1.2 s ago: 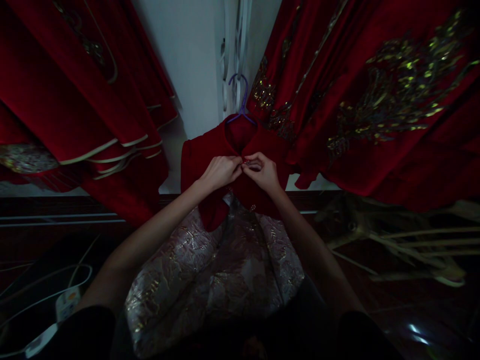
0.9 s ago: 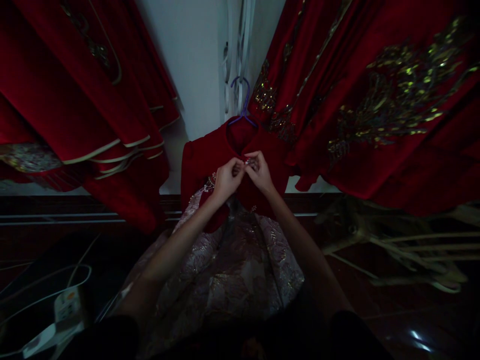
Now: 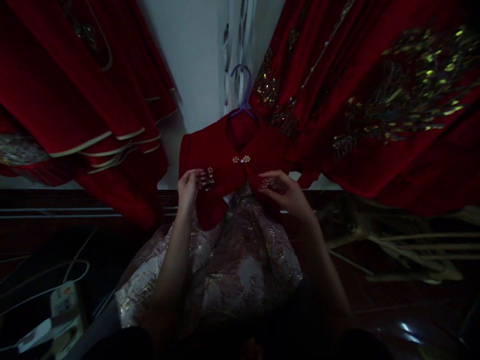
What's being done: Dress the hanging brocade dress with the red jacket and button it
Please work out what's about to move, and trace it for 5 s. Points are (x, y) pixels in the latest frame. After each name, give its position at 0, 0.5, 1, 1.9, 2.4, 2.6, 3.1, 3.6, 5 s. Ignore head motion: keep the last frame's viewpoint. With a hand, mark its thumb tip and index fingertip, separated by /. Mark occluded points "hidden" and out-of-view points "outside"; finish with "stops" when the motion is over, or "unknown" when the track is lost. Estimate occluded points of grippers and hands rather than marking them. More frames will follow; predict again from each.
left hand: (199, 171)/(202, 171) (209, 174)/(209, 173) (214, 176)/(211, 172) (209, 178)/(208, 175) (216, 205)/(209, 189) (209, 199)/(207, 192) (216, 200)/(217, 190) (221, 203)/(221, 196) (222, 202)/(223, 202)
right hand: (261, 191)/(259, 176) (226, 185)/(222, 177) (218, 176)/(214, 173) (231, 179)/(227, 176) (240, 193)/(241, 184) (237, 200)/(238, 187) (241, 200)/(240, 191) (240, 203)/(238, 197) (230, 199)/(231, 196)

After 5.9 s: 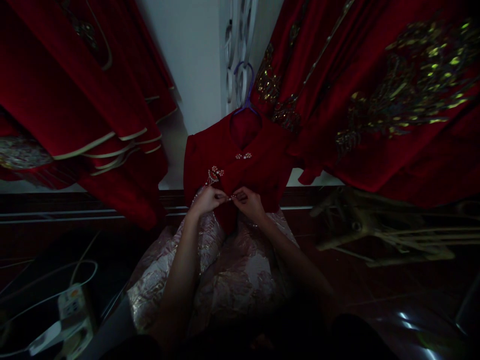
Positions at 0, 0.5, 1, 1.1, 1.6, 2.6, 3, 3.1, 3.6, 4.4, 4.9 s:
left hand: (226, 200)/(228, 201) (221, 193)/(223, 191) (221, 200)/(222, 196) (223, 202)/(223, 199) (231, 203)/(227, 200) (232, 189)/(228, 186) (217, 174)/(220, 174) (216, 174)/(220, 174) (219, 175)/(222, 177) (247, 160)/(245, 156) (246, 160)/(245, 157)

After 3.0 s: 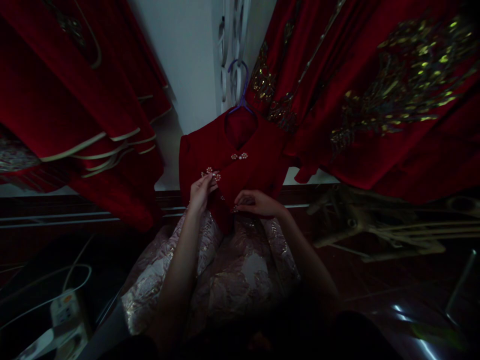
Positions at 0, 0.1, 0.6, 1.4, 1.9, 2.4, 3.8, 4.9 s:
red jacket with jeweled clasps: (233, 163) (233, 163) (232, 163) (236, 166) (235, 166) (235, 166) (236, 144) (235, 144)
pink brocade dress: (223, 264) (223, 264) (223, 264) (223, 264) (223, 264) (223, 264) (223, 264) (230, 249)
left hand: (213, 174)/(216, 174) (212, 174)/(216, 173) (215, 175)/(218, 177) (242, 159)/(241, 156) (242, 159)/(241, 156) (245, 159)/(241, 156) (213, 166)/(204, 170) (199, 149)/(198, 141)
right hand: (238, 209)/(236, 205) (237, 210)/(236, 205) (236, 211)/(234, 206) (249, 215)/(246, 211) (248, 215)/(246, 211) (249, 214)/(247, 210) (274, 135)/(275, 132) (277, 140)/(280, 144)

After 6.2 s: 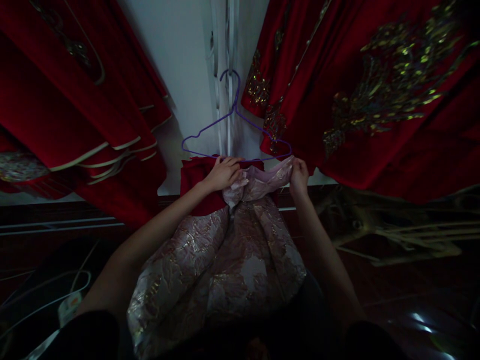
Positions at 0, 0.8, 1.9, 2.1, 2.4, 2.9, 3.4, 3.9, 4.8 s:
red jacket with jeweled clasps: (203, 182) (200, 181) (199, 193) (199, 193) (199, 193) (195, 189) (192, 178) (200, 171) (212, 154)
pink brocade dress: (227, 252) (224, 254) (220, 254) (218, 254) (220, 254) (219, 253) (221, 256) (214, 259) (214, 259)
left hand: (240, 172)/(242, 172) (238, 177)/(240, 177) (175, 150)/(175, 153) (186, 140)/(185, 142) (185, 136)/(194, 143) (195, 154)/(195, 158) (201, 124)/(199, 135) (213, 124)/(211, 134) (213, 136)/(208, 145)
right hand: (296, 159)/(292, 161) (278, 141)/(276, 143) (272, 132)/(271, 135) (273, 133)/(271, 136) (274, 133)/(273, 136) (274, 133)/(272, 136) (271, 136)/(270, 138) (244, 138)/(252, 144) (258, 128)/(267, 124)

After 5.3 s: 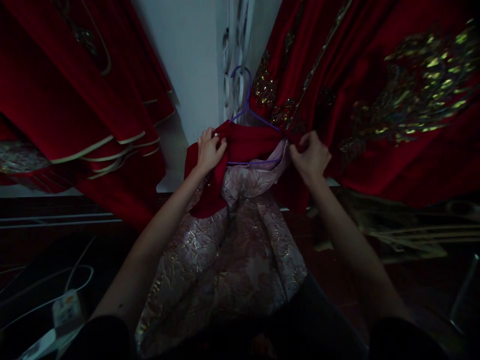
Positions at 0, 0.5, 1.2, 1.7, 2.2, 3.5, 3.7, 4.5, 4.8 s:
red jacket with jeweled clasps: (229, 155) (236, 156) (237, 159) (237, 158) (236, 158) (234, 160) (235, 159) (235, 163) (235, 164)
left hand: (227, 139)/(222, 145) (238, 158)/(237, 155) (236, 170)/(236, 166) (237, 172)/(240, 166) (241, 172)/(241, 170) (241, 174)/(244, 169) (245, 174)/(246, 170) (235, 197)/(237, 198) (222, 186)/(219, 185)
right hand: (293, 146)/(298, 143) (264, 155)/(270, 155) (246, 166)/(250, 164) (246, 166)/(245, 162) (245, 165)/(243, 161) (243, 191)/(253, 166) (251, 190)/(256, 174) (234, 201)/(239, 191) (235, 199)/(238, 194)

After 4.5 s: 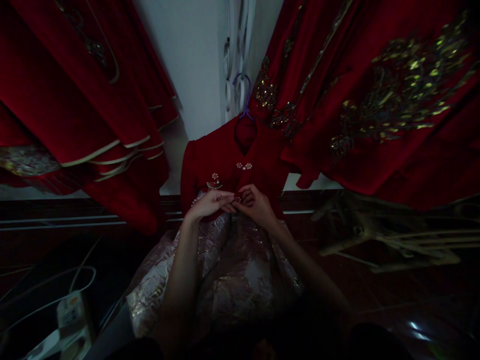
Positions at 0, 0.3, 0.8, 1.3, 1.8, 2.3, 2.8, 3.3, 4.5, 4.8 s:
left hand: (236, 199)/(238, 200) (223, 188)/(220, 187) (220, 185)/(215, 178) (217, 182)/(215, 176) (218, 183)/(217, 179) (219, 194)/(216, 191) (221, 198)/(219, 194) (219, 193)/(213, 192) (220, 198)/(215, 193) (221, 197)/(218, 193)
right hand: (235, 204)/(240, 194) (236, 201)/(239, 197) (230, 202)/(229, 196) (222, 180)/(222, 176) (223, 177)/(220, 174) (247, 190)/(244, 189) (237, 207)/(239, 200) (236, 211)/(238, 207) (224, 191)/(225, 190) (223, 194)/(223, 191)

